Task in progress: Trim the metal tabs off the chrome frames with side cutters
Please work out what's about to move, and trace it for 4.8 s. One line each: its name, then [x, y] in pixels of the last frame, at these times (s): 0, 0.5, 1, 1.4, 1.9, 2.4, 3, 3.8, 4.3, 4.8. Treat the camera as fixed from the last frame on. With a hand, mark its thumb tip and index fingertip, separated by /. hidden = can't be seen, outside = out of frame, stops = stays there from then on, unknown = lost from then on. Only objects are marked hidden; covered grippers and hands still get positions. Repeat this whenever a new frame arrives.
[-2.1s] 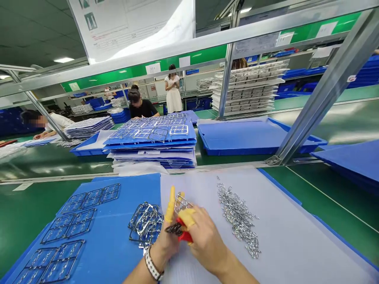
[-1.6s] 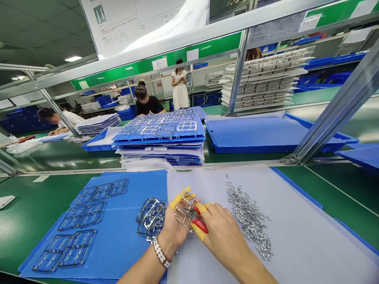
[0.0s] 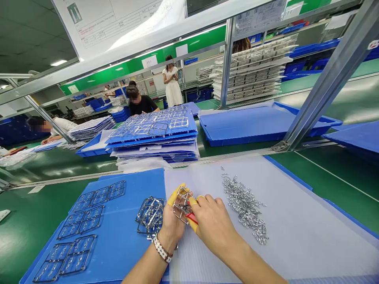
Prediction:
red-handled side cutters: [190, 213] [199, 207] [198, 206] [203, 209] [205, 212] [206, 216] [199, 221] [224, 221] [222, 218] [220, 215]
chrome frame with tabs: [182, 204] [186, 208] [187, 209] [187, 208] [186, 207] [185, 207] [183, 205] [174, 211] hidden hidden
chrome frame with tabs: [117, 189] [117, 189] [117, 189] [117, 189] [117, 189] [117, 189] [117, 189] [117, 189] [117, 189] [137, 194]
left hand: [182, 195]/[185, 187] [181, 195]/[186, 188] [183, 197]/[187, 189] [181, 195]/[186, 188] [179, 193]/[185, 188] [178, 193]/[185, 188] [177, 192]/[182, 187] [180, 210]/[182, 191] [132, 194]/[128, 179] unknown
right hand: [194, 212]/[192, 204] [200, 207]/[199, 197] [200, 205]/[200, 198] [205, 208]/[205, 202] [205, 211]/[207, 204] [209, 214]/[207, 208] [202, 221]/[200, 210] [224, 220]/[222, 207] unknown

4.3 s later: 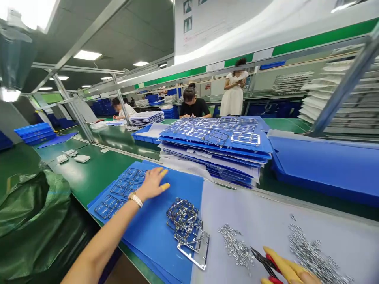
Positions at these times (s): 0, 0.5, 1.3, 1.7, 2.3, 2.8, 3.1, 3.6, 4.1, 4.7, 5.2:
red-handled side cutters: [284, 281] [283, 275] [244, 259] [242, 257] [253, 254] [253, 253] [271, 268] [261, 261] [256, 274] [282, 264] [239, 246]
chrome frame with tabs: [142, 175] [163, 189] [237, 236] [238, 236] [243, 248] [245, 248] [246, 250] [247, 251] [243, 245] [250, 246] [244, 223]

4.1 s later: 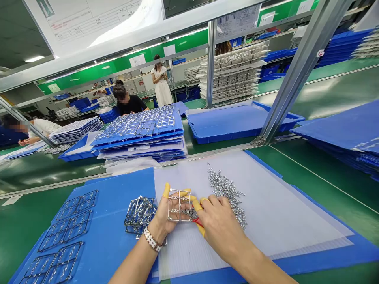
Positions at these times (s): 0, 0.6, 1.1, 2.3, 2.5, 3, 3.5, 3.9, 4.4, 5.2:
red-handled side cutters: [195, 218] [202, 200] [179, 207] [189, 203] [192, 199] [191, 198] [190, 198] [190, 199] [201, 205] [194, 212]
chrome frame with tabs: [179, 206] [180, 204] [175, 191] [176, 201] [179, 203] [179, 202] [178, 202] [178, 202] [179, 203] [177, 201]
left hand: [171, 184]/[191, 191] [176, 194]/[181, 182] [166, 188]/[172, 176] [167, 184]/[179, 180] [169, 186]/[181, 181] [170, 187]/[181, 182] [169, 187]/[180, 182] [169, 187]/[181, 183] [168, 186]/[181, 183] [165, 186]/[177, 182]
right hand: [201, 216]/[197, 205] [193, 204]/[194, 199] [180, 204]/[174, 199] [189, 202]/[188, 193] [193, 198]/[193, 192] [193, 198]/[193, 193] [192, 198]/[193, 194] [192, 198]/[192, 193] [202, 204]/[204, 199] [197, 211]/[196, 205]

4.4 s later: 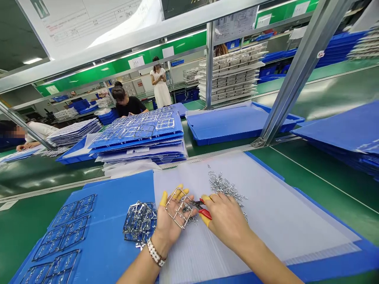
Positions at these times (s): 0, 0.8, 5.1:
red-handled side cutters: [203, 209] [195, 217] [204, 221]
chrome frame with tabs: [85, 205] [85, 205] [138, 194]
left hand: [168, 190]/[181, 186] [165, 190]/[177, 186] [131, 181]/[147, 171]
right hand: [204, 208]/[204, 204] [198, 216]/[197, 209] [201, 222]/[197, 204]

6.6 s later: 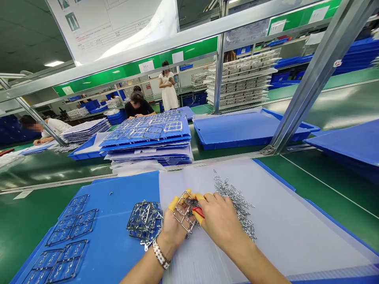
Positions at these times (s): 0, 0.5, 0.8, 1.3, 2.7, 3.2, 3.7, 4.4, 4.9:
red-handled side cutters: [197, 209] [195, 209] [204, 213] [201, 213] [201, 199] [179, 234] [190, 210] [195, 210] [196, 205]
chrome frame with tabs: [185, 212] [186, 211] [183, 210] [183, 209] [193, 213] [185, 202] [182, 206] stops
left hand: [178, 195]/[188, 191] [178, 197]/[187, 192] [176, 194]/[185, 190] [175, 194]/[183, 190] [194, 217]/[192, 197] [171, 189]/[184, 184] [174, 192]/[185, 186] [174, 194]/[187, 190] [176, 194]/[187, 191]
right hand: [199, 207]/[198, 199] [199, 206]/[198, 201] [203, 211]/[203, 202] [201, 213]/[203, 207] [193, 197]/[195, 198] [192, 234]/[177, 226] [190, 211]/[191, 205] [198, 210]/[198, 204] [197, 205]/[200, 201]

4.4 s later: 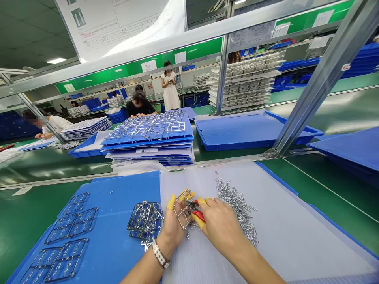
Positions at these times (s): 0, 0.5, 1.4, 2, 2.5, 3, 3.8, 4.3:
red-handled side cutters: [197, 211] [197, 207] [201, 213] [199, 217] [192, 220] [191, 219] [190, 220] [222, 223]
chrome frame with tabs: [185, 209] [185, 208] [183, 208] [180, 206] [181, 207] [180, 205] [179, 204] [166, 209]
left hand: [175, 194]/[189, 191] [178, 195]/[189, 192] [172, 193]/[187, 191] [169, 192]/[183, 189] [170, 193]/[183, 189] [170, 193]/[181, 188] [168, 193]/[180, 187] [170, 212]/[172, 190]
right hand: [199, 212]/[200, 205] [199, 207]/[202, 203] [203, 213]/[205, 210] [202, 216]/[203, 212] [194, 220]/[195, 215] [195, 220]/[193, 213] [196, 220]/[195, 215] [219, 223]/[215, 204]

